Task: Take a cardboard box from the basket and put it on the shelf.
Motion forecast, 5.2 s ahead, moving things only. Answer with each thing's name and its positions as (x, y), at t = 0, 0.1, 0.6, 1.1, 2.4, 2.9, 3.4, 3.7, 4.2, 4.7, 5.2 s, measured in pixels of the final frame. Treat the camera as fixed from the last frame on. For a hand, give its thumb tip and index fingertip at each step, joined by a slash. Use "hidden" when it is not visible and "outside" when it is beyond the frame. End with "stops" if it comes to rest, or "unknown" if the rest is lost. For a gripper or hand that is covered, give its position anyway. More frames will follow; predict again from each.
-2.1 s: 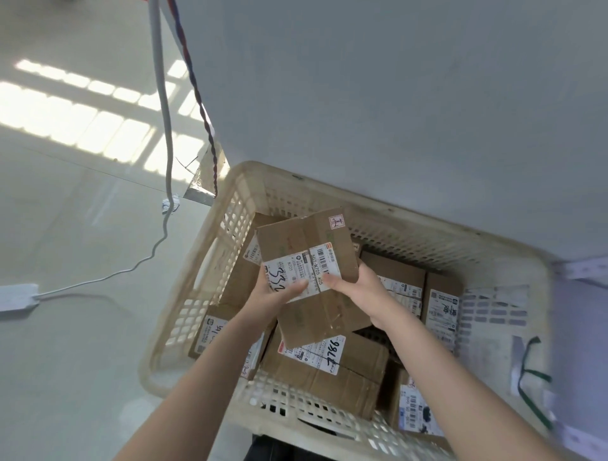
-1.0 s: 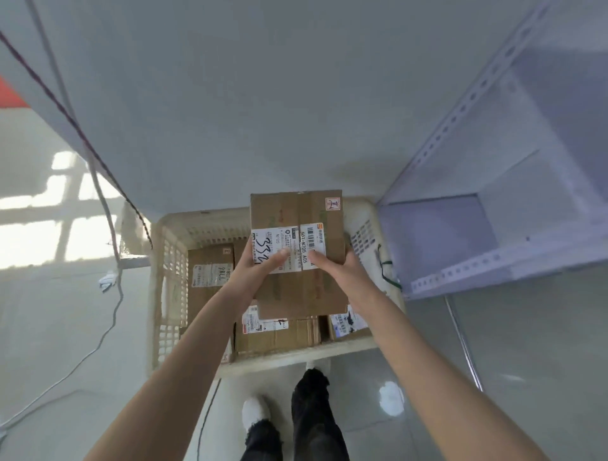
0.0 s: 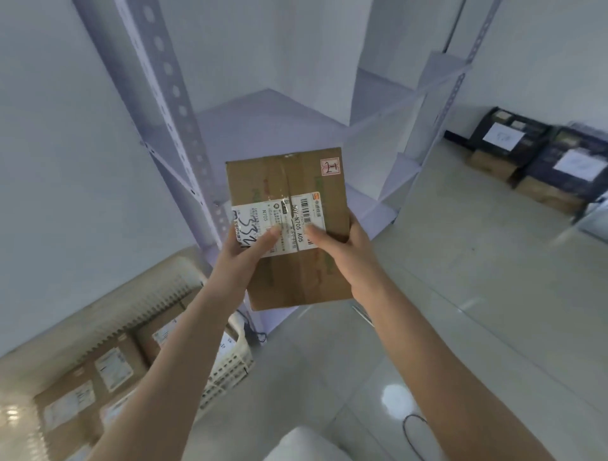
wide cardboard box with white label across it: (290, 228) (320, 223) (320, 227) (297, 233) (268, 261) (255, 247) (238, 231) (232, 228) (225, 224) stops
left hand: (279, 231)/(277, 217) (312, 226)/(303, 210) (311, 233)/(295, 218) (298, 242)/(278, 238) (271, 278)/(257, 276) (256, 264)/(249, 265) (239, 245)/(228, 247) (232, 240)/(222, 245) (226, 236)/(214, 242) (221, 234)/(212, 241) (224, 234)/(200, 244)
right hand: (303, 229)/(315, 207) (334, 224)/(344, 203) (327, 229)/(332, 211) (305, 238)/(308, 222) (281, 274)/(282, 255) (269, 260)/(270, 241) (249, 243)/(252, 223) (244, 238)/(246, 219) (237, 234)/(239, 215) (234, 231)/(237, 214) (235, 233)/(241, 211)

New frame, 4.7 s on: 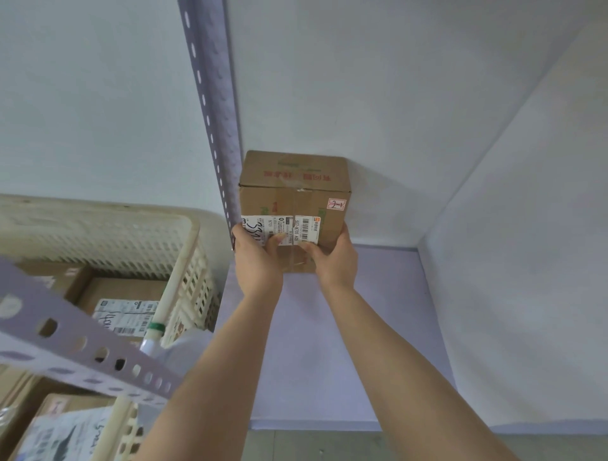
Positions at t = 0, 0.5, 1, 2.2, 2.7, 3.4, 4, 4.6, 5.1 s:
wide cardboard box with white label across it: (294, 210) (292, 206) (346, 246) stops
tall cardboard box marked 7786: (14, 404) (14, 404) (14, 404) (14, 404) (14, 404) (14, 404) outside outside outside
left hand: (274, 231)/(252, 231) (279, 234)/(229, 222) (307, 273)/(262, 241) unknown
right hand: (300, 242)/(331, 216) (301, 247)/(342, 216) (324, 299)/(347, 257) unknown

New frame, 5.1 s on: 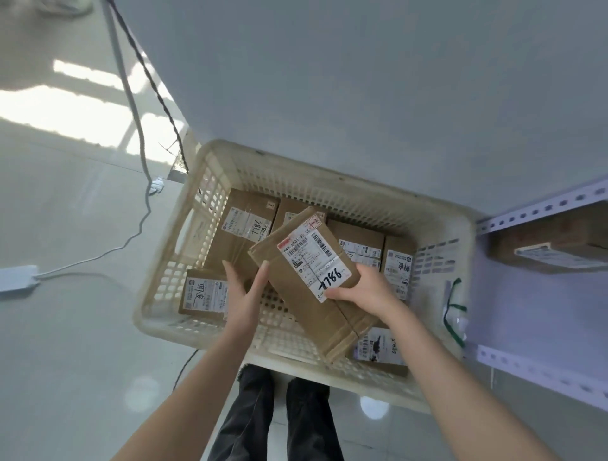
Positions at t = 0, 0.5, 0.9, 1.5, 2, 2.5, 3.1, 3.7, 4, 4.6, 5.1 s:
tall cardboard box marked 7786: (313, 283) (343, 214) (389, 202) hidden hidden hidden hidden hidden hidden hidden outside
left hand: (271, 261)/(227, 255) (346, 225)/(328, 210) (400, 234)/(365, 202) unknown
right hand: (322, 294)/(334, 278) (364, 235)/(388, 218) (417, 241)/(490, 189) unknown

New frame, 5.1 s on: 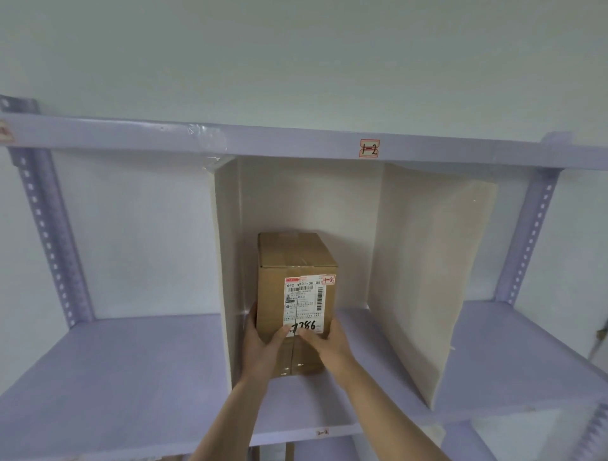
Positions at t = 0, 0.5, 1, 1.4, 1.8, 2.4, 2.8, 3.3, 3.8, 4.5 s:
tall cardboard box marked 7786: (295, 302) (280, 293) (278, 293) (280, 291) (283, 287) (272, 282) (272, 282) (272, 282) hidden hidden
left hand: (289, 328)/(263, 303) (278, 310)/(258, 300) (278, 312)/(258, 301) (275, 312)/(240, 298) (276, 324)/(241, 306) (298, 391)/(253, 360) outside unknown
right hand: (295, 333)/(309, 309) (289, 317)/(303, 292) (287, 317)/(303, 292) (282, 319)/(297, 297) (287, 316)/(317, 299) (314, 372)/(345, 329) outside/(239, 430) outside outside outside

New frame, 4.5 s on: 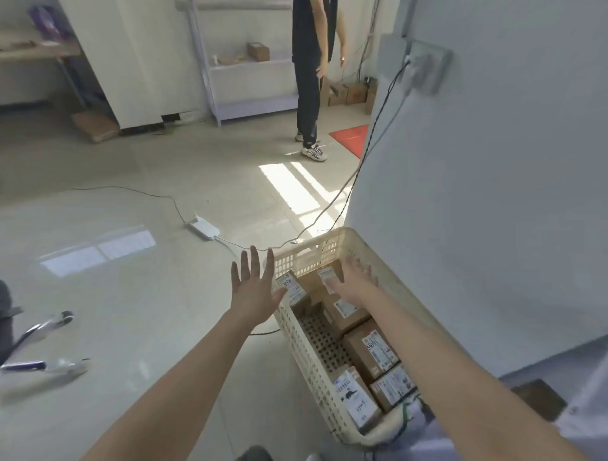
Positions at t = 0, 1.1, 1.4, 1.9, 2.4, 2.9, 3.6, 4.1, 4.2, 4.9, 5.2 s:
small cardboard box with handwritten Chinese characters: (292, 289) (292, 289) (292, 290) (306, 287) (313, 286) (319, 275) (335, 263) (447, 175) (486, 159) (555, 184) (548, 224)
left hand: (286, 283)/(268, 247) (287, 271)/(284, 249) (287, 277)/(290, 255) (304, 286)/(305, 260) (313, 286)/(313, 279) (319, 274)/(312, 279) (336, 262)/(327, 261) (445, 167)/(446, 168) (483, 147)/(485, 149) (535, 155)/(562, 153) (531, 185)/(574, 184)
right hand: (325, 277)/(347, 252) (291, 286)/(308, 280) (289, 291)/(303, 285) (312, 291)/(309, 276) (316, 284)/(312, 272) (319, 269)/(324, 277) (338, 258)/(347, 260) (456, 170)/(472, 167) (497, 154)/(517, 150) (586, 180)/outside (587, 220)/outside

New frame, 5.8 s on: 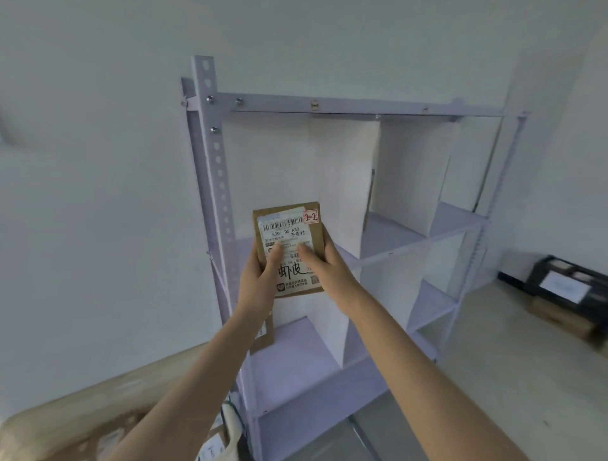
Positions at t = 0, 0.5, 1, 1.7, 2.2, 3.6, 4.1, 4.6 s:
small cardboard box with handwritten Chinese characters: (290, 249) (420, 256) (422, 258) (410, 282) (372, 320) (349, 303) (344, 299) (343, 297)
left hand: (281, 243)/(280, 236) (424, 249)/(407, 245) (417, 258)/(409, 255) (410, 286)/(398, 279) (371, 324)/(362, 318) (350, 307)/(339, 310) (345, 302)/(335, 308) (345, 318)/(343, 307)
right hand: (298, 245)/(300, 225) (428, 253)/(424, 235) (428, 254)/(423, 239) (416, 285)/(408, 275) (377, 325)/(373, 315) (351, 309)/(349, 299) (345, 304)/(344, 295) (343, 304)/(343, 294)

